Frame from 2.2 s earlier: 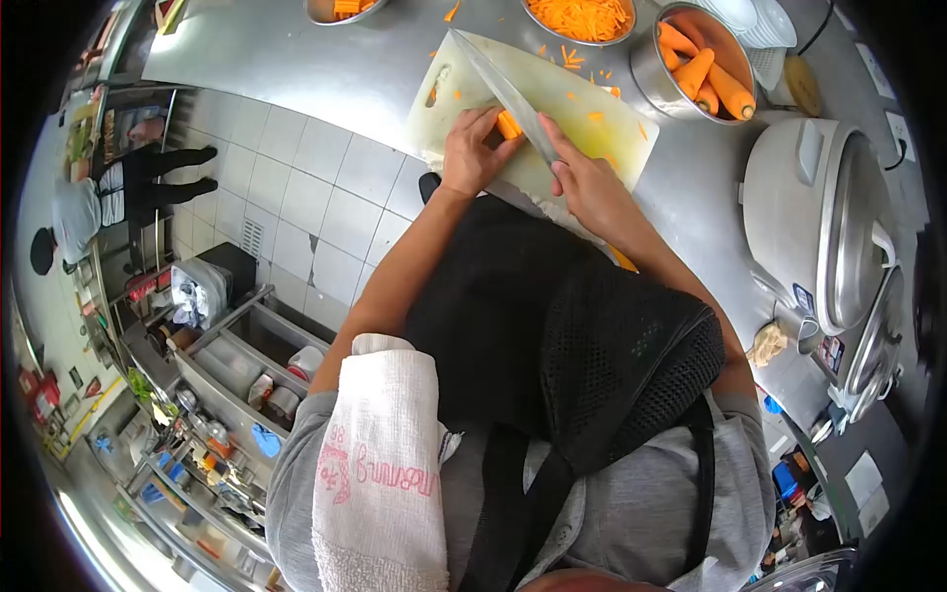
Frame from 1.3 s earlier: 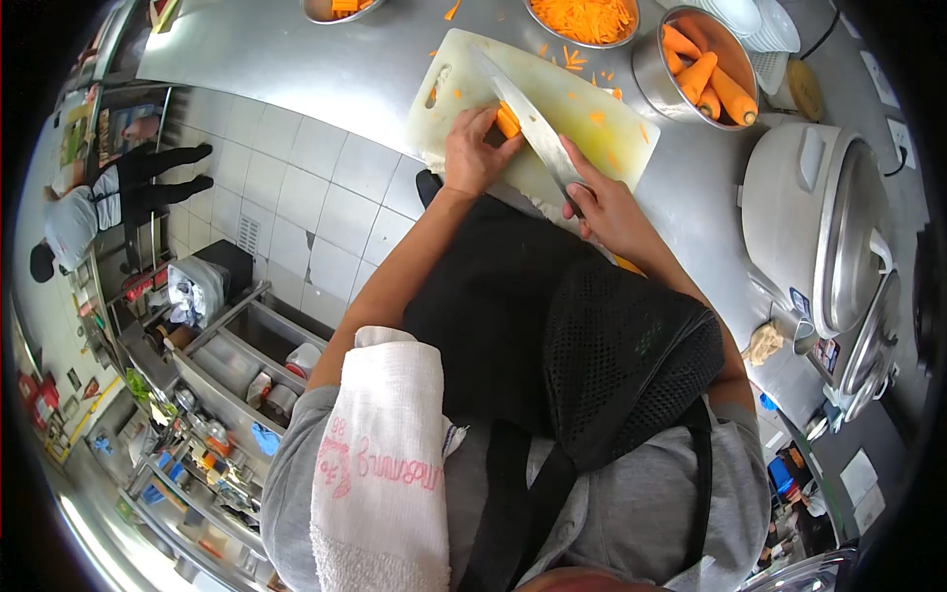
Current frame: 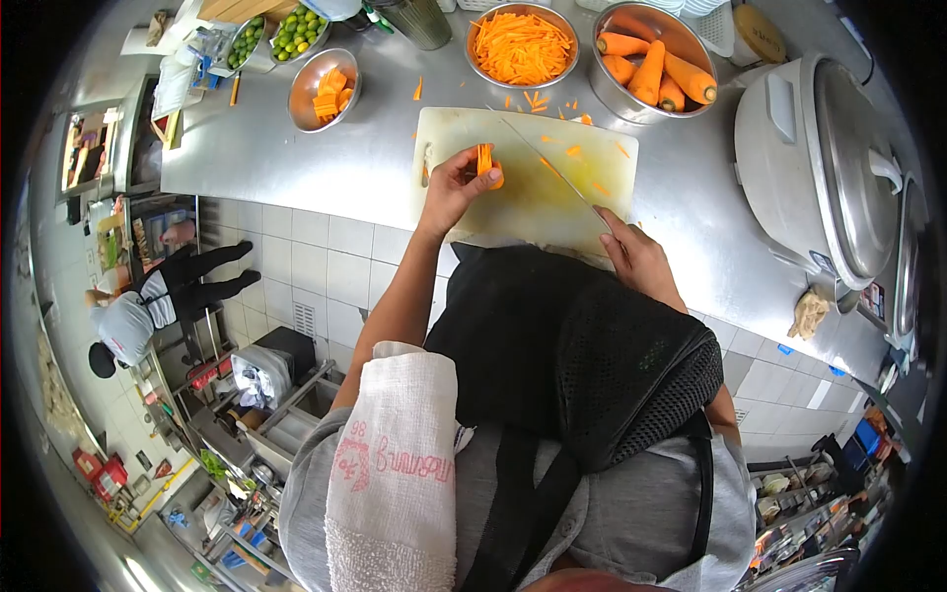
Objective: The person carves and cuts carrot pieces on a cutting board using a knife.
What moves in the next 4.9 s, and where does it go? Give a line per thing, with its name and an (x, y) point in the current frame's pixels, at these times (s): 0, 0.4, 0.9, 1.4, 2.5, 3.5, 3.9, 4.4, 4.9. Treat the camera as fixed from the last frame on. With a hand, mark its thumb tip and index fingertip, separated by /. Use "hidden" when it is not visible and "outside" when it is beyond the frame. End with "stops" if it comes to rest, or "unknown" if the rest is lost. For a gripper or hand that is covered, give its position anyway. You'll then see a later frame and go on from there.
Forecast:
chef's knife with yellow handle: (570, 184) (572, 209) (561, 211) (559, 209) (521, 186) (600, 214) (634, 205) (626, 226) (629, 169)
carrot chunk: (487, 163) (487, 159) (487, 162) (487, 162) (494, 167) (453, 164) stops
left hand: (497, 171)/(493, 150) (502, 169)/(483, 147) (497, 170)/(483, 154) (500, 174)/(480, 154) (508, 180)/(486, 160) (543, 181)/(515, 145) (580, 205)/(556, 170) (593, 173)/(565, 142) (561, 42)/(540, 2)
right hand: (605, 236)/(601, 206) (612, 256)/(601, 221) (616, 264)/(600, 228) (612, 257)/(594, 223) (574, 245)/(557, 205) (638, 257)/(627, 227) (654, 222)/(650, 234) (639, 243)/(647, 250) (647, 205)/(655, 218)

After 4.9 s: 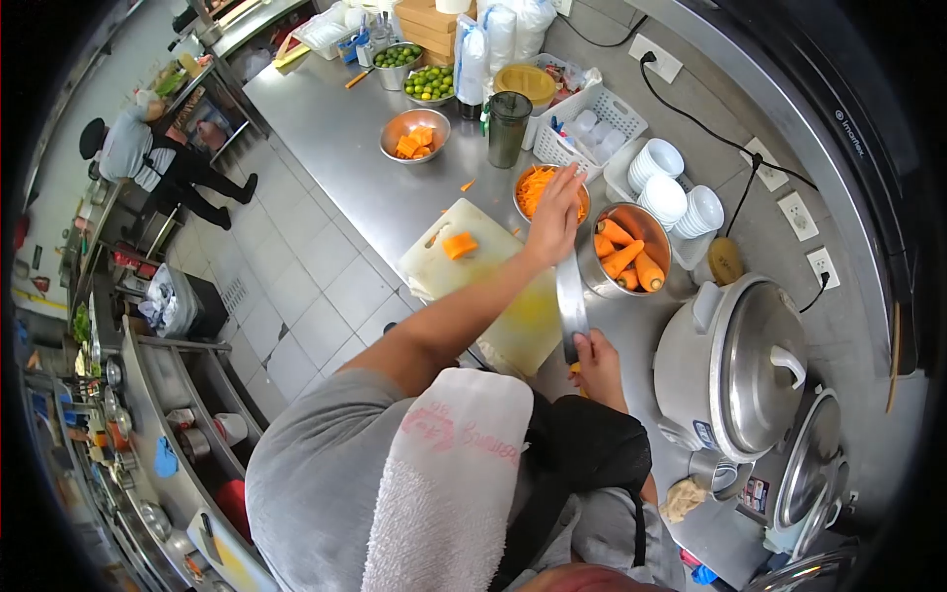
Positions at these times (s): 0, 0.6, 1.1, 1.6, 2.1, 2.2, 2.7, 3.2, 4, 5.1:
chef's knife with yellow handle: (573, 306) (546, 335) (523, 340) (568, 316) (570, 301) (574, 289) (574, 268) (552, 319) (543, 334) (547, 340)
carrot chunk: (459, 246) (459, 246) (459, 246) (459, 246) (459, 246) (459, 246) (459, 246) (459, 246) (473, 242) (487, 244)
left hand: (577, 203)/(581, 173) (495, 292)/(489, 267) (494, 313)/(491, 291) (558, 220)/(547, 190) (569, 217)/(552, 160) (576, 217)/(561, 165) (564, 205)/(563, 178) (517, 211)/(524, 192) (483, 265)/(479, 229) (487, 263)/(477, 232)
right hand: (573, 335)/(574, 349) (555, 369)/(558, 379) (544, 371)/(552, 379) (574, 354)/(572, 368) (573, 328)/(569, 342) (578, 322)/(573, 335) (575, 304)/(574, 319) (562, 360)/(564, 369) (556, 363)/(558, 378) (553, 387)/(550, 382)

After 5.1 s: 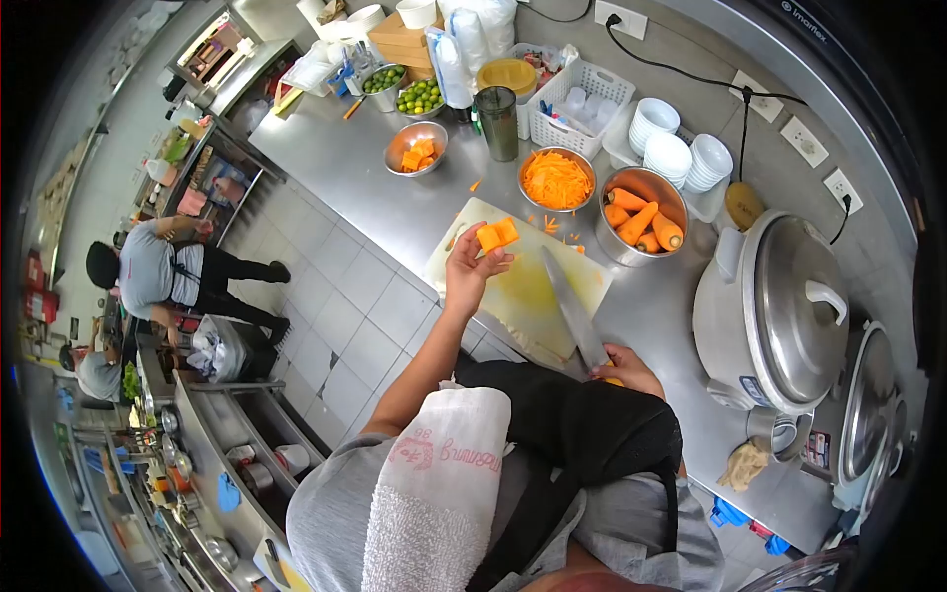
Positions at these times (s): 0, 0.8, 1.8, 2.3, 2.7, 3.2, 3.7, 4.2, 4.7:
chef's knife with yellow handle: (579, 320) (557, 334) (486, 335) (488, 322) (486, 319) (501, 320) (538, 328) (561, 326) (575, 328)
carrot chunk: (497, 234) (512, 264) (519, 268) (520, 267) (519, 268) (513, 269) (509, 260) (509, 250) (500, 256)
left hand: (500, 252)/(486, 225) (510, 277)/(516, 250) (513, 279)/(514, 264) (513, 278)/(513, 267) (510, 279)/(515, 265) (510, 281)/(517, 261) (507, 263)/(518, 247) (506, 260)/(507, 239) (508, 273)/(498, 246)
right hand: (592, 365)/(589, 361) (536, 392)/(559, 369) (455, 381)/(480, 369) (457, 367)/(482, 356) (455, 366)/(480, 354) (469, 362)/(494, 353) (504, 374)/(527, 368) (553, 377)/(566, 363) (595, 360)/(593, 381)

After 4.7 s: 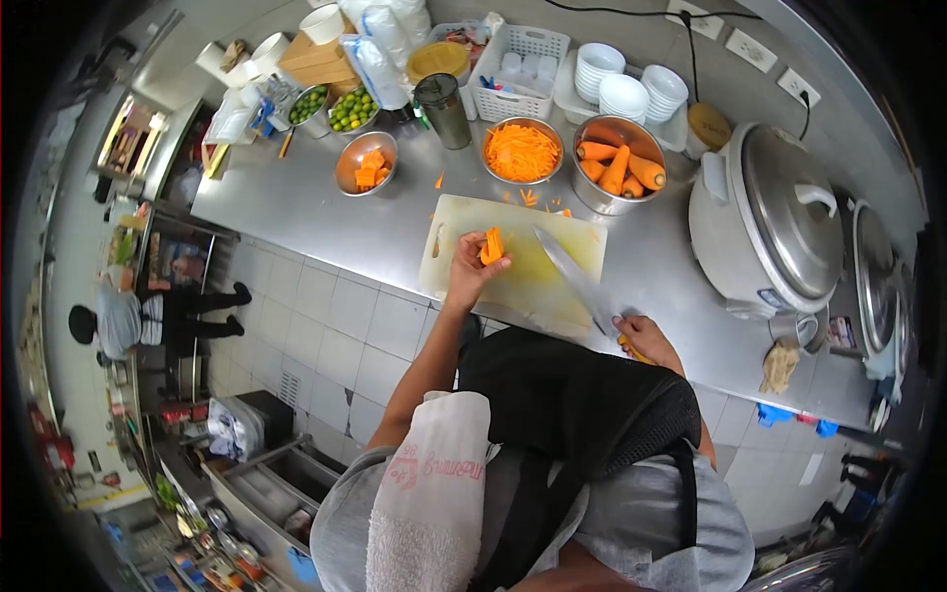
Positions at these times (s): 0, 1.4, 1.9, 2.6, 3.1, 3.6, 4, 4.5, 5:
chef's knife with yellow handle: (586, 292) (585, 281) (593, 282) (593, 281) (594, 281) (594, 281) (594, 280) (593, 283) (604, 276)
carrot chunk: (493, 246) (491, 245) (507, 242) (497, 235) (498, 238) (497, 237) (495, 246) (513, 244) (516, 228)
left hand: (507, 261)/(486, 236) (495, 244)/(494, 234) (496, 244)/(503, 237) (495, 245)/(498, 233) (502, 247)/(498, 232) (501, 245)/(499, 232) (513, 252)/(501, 242) (516, 273)/(511, 262) (517, 238)/(511, 227)
right hand: (616, 317)/(619, 336) (614, 318)/(624, 329) (624, 317)/(633, 325) (619, 310)/(625, 322) (619, 306)/(629, 319) (619, 307)/(628, 318) (619, 305)/(627, 318) (619, 308)/(625, 320) (621, 308)/(617, 310)

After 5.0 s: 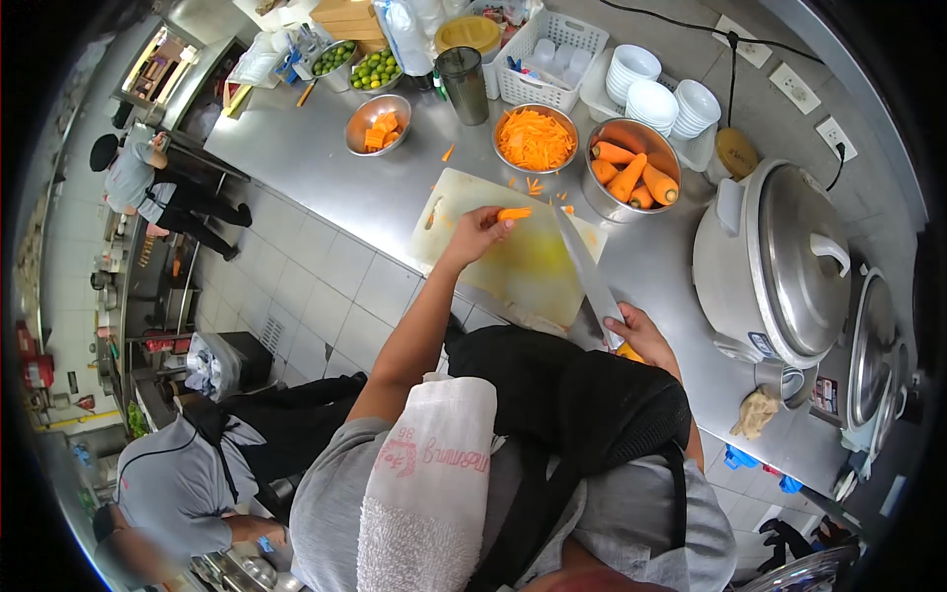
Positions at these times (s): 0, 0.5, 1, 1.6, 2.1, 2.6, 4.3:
chef's knife with yellow handle: (593, 281) (594, 285) (560, 245) (547, 261) stops
carrot chunk: (513, 215) (517, 225) (520, 228) (513, 233) stops
left hand: (512, 225)/(510, 213) (514, 242)/(501, 220) stops
right hand: (604, 318)/(601, 318) (606, 323)/(601, 324) (567, 272)/(564, 272) (554, 284)/(553, 246) (555, 288)/(554, 251) (557, 287)/(551, 248) (550, 285)/(548, 248)

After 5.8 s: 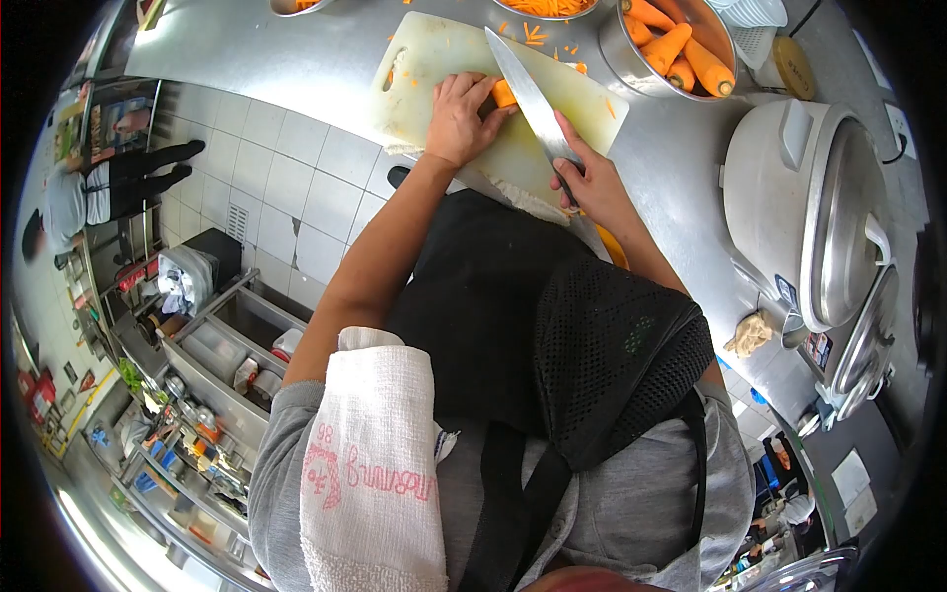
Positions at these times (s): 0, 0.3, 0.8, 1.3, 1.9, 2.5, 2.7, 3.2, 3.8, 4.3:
chef's knife with yellow handle: (547, 129) (545, 129) (548, 130) (549, 120) (546, 127) (559, 103) (553, 110) (546, 124) (544, 125) (574, 119)
right hand: (557, 163)/(555, 115) (557, 163)/(553, 114) (553, 154)/(550, 105) (560, 159)/(560, 108) (556, 161)/(553, 112) (581, 147)/(570, 98) (568, 153)/(565, 103) (559, 157)/(554, 109) (563, 162)/(552, 112) (589, 163)/(584, 113)

